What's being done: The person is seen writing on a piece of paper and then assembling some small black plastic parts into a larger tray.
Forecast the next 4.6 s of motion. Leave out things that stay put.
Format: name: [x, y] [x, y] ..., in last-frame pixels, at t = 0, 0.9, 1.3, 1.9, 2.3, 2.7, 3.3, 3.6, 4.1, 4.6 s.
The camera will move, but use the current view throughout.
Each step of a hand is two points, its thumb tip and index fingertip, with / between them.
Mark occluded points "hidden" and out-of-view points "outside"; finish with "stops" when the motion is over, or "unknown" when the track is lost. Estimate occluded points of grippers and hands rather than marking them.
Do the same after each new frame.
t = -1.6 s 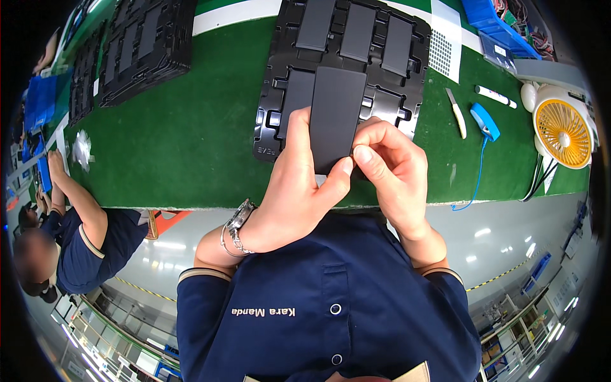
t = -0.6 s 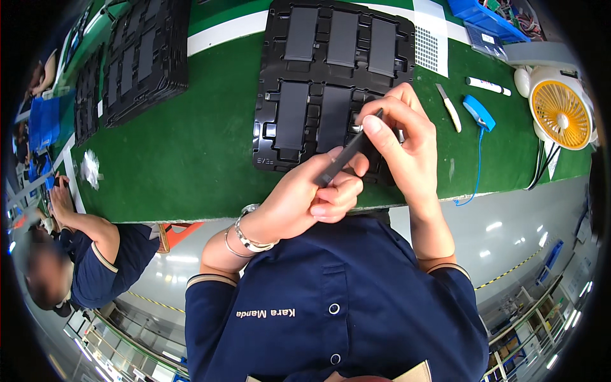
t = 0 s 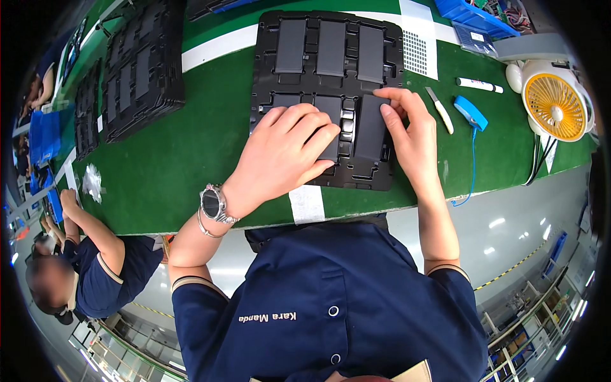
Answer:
flat black battery: [371, 126] [364, 112] stops
flat black battery: [327, 129] [313, 123] [316, 126] [320, 128] [312, 127] [312, 128] [334, 159] [331, 157] [326, 120] [312, 138]
flat black battery: [285, 101] [285, 101] [285, 101] [285, 101] [285, 101] [285, 101] [285, 101] [285, 101] [285, 101] [272, 143]
left hand: [323, 161]/[333, 130] [326, 159]/[318, 129] [330, 167]/[313, 128] [332, 169]/[311, 126] [329, 164]/[313, 124] [326, 168]/[311, 129] [327, 157]/[347, 194] [318, 155]/[336, 175] [285, 153]/[293, 103] [284, 163]/[274, 123]
right hand: [384, 110]/[381, 96] [338, 152]/[337, 154] [337, 156]/[338, 156] [338, 159]/[339, 157] [337, 154]/[334, 157] [334, 155]/[334, 158] [348, 129]/[356, 133] [345, 124]/[340, 114] [344, 90]/[334, 79] [332, 117]/[325, 107]

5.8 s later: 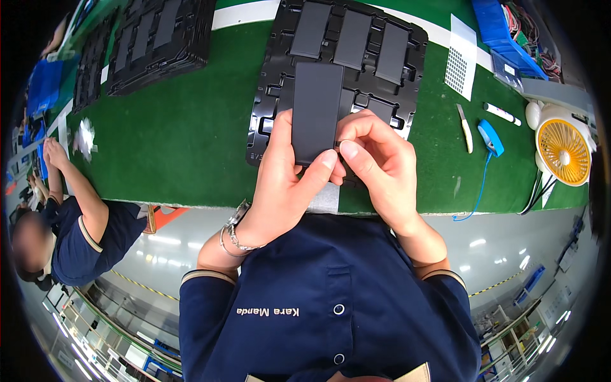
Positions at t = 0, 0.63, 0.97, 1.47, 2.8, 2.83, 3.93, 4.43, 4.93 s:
flat black battery: [316, 113] [310, 111] [310, 114] [310, 115] [305, 146] [306, 148] hidden hidden hidden
flat black battery: [310, 30] [310, 30] [310, 30] [310, 30] [310, 30] [310, 30] [295, 112] [295, 109] [304, 108]
left hand: [327, 151]/[318, 112] [328, 157]/[308, 113] [328, 161]/[308, 115] [328, 161]/[310, 118] [290, 176]/[279, 121] [293, 181]/[281, 123] [271, 128]/[305, 104] [324, 145]/[304, 106] [328, 147]/[310, 105]
right hand: [342, 146]/[341, 148] [341, 146]/[339, 146] [339, 145]/[335, 148] [337, 149]/[333, 146] [361, 193]/[352, 147] [365, 190]/[357, 145] [319, 158]/[324, 154] [335, 135]/[333, 133] [336, 139]/[338, 135]

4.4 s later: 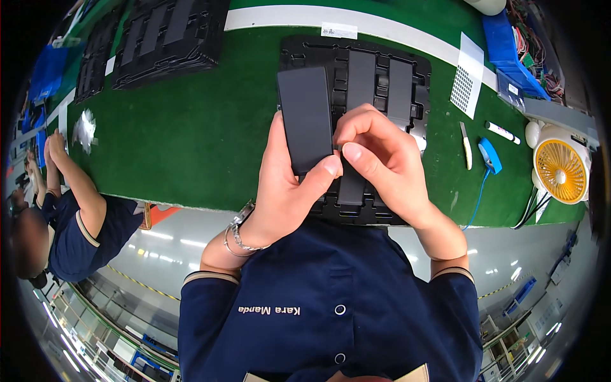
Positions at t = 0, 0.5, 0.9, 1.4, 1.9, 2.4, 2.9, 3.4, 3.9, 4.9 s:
flat black battery: [306, 119] [315, 118] [325, 121] [330, 121] [317, 120] [314, 121] [320, 135] [345, 143] stops
left hand: [334, 158]/[317, 117] [337, 160]/[323, 118] [337, 162]/[322, 118] [339, 161]/[323, 119] [340, 160]/[316, 113] [337, 160]/[309, 113] [326, 156]/[336, 140] [334, 157]/[353, 143] [341, 161]/[354, 141] [347, 168]/[347, 137]
right hand: [346, 150]/[343, 147] [346, 153]/[348, 149] [346, 156]/[352, 148] [348, 156]/[350, 149] [347, 152]/[344, 148] [348, 150]/[346, 147] [382, 143]/[381, 136] [353, 169]/[360, 174] [353, 177]/[365, 179] [356, 177]/[362, 183]

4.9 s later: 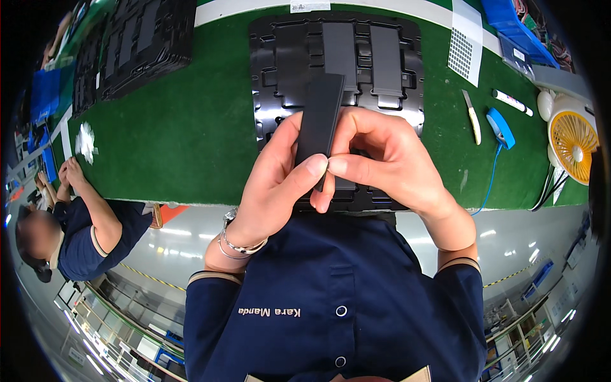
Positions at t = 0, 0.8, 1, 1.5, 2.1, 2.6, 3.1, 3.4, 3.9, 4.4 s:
flat black battery: [319, 124] [304, 114] [306, 113] [308, 113] [299, 109] [343, 143] [319, 122] [282, 61] [286, 36] [286, 36]
flat black battery: [340, 54] [340, 54] [340, 54] [340, 54] [340, 54] [340, 54] [340, 54] [340, 54] [315, 97] [293, 98]
left hand: [321, 149]/[327, 115] [332, 156]/[296, 98] [333, 158]/[295, 98] [328, 152]/[295, 101] [324, 144]/[306, 100] [337, 142]/[378, 169] [290, 130]/[328, 126] [280, 96]/[257, 44] [286, 107]/[323, 96] [326, 136]/[305, 95]
right hand: [332, 159]/[342, 165] [340, 141]/[340, 144] [341, 140]/[342, 144] [340, 138]/[338, 143] [347, 125]/[335, 125] [365, 103]/[366, 121] [366, 76]/[368, 61] [344, 83]/[333, 40] [344, 124]/[347, 105] [343, 118]/[339, 120]

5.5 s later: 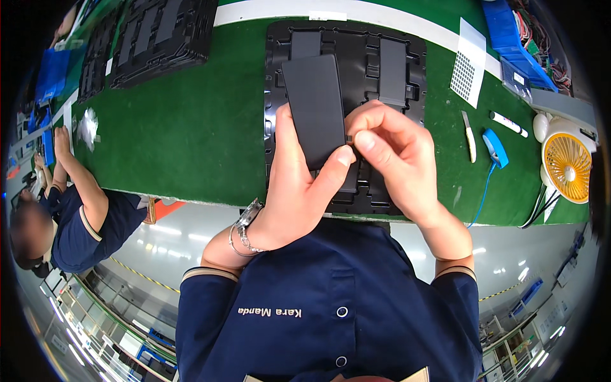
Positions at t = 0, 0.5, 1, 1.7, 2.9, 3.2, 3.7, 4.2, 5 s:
flat black battery: [316, 110] [321, 114] [325, 116] [365, 127] [354, 64] stops
flat black battery: [392, 72] [392, 72] [392, 72] [392, 72] [316, 94] [327, 101] [334, 106] stops
left hand: [342, 153]/[317, 104] [344, 155]/[317, 104] [337, 137]/[341, 117] [336, 135]/[360, 144] [331, 121]/[321, 81] [353, 143]/[326, 81] [354, 152]/[328, 90] [351, 153]/[329, 93] [360, 152]/[329, 93]
right hand: [356, 138]/[351, 136] [355, 139]/[350, 142] [371, 122]/[358, 113] [395, 89]/[393, 79] [370, 128]/[371, 114] [365, 133]/[364, 135] [365, 142]/[369, 138] [362, 146]/[364, 141] [368, 139]/[367, 142]

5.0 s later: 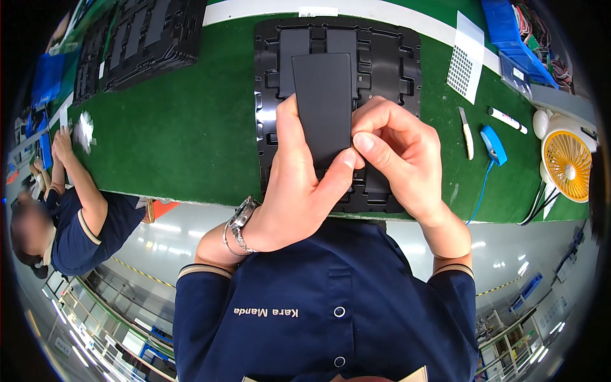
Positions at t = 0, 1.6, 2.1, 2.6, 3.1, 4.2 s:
flat black battery: [325, 109] [347, 133] [361, 118] [388, 67] [395, 64] [395, 64]
black plastic tray: [338, 110] [338, 110] [338, 110] [338, 110] [349, 112] [157, 2]
left hand: [350, 151]/[317, 91] [346, 136]/[354, 161] [338, 151]/[345, 128] [267, 147]/[241, 113] [286, 152]/[269, 118] [110, 44]/[112, 32]
right hand: [358, 139]/[357, 141] [362, 112]/[364, 110] [380, 96]/[373, 60] [408, 50]/[406, 30] [419, 65]/[434, 55] [381, 83]/[384, 66]

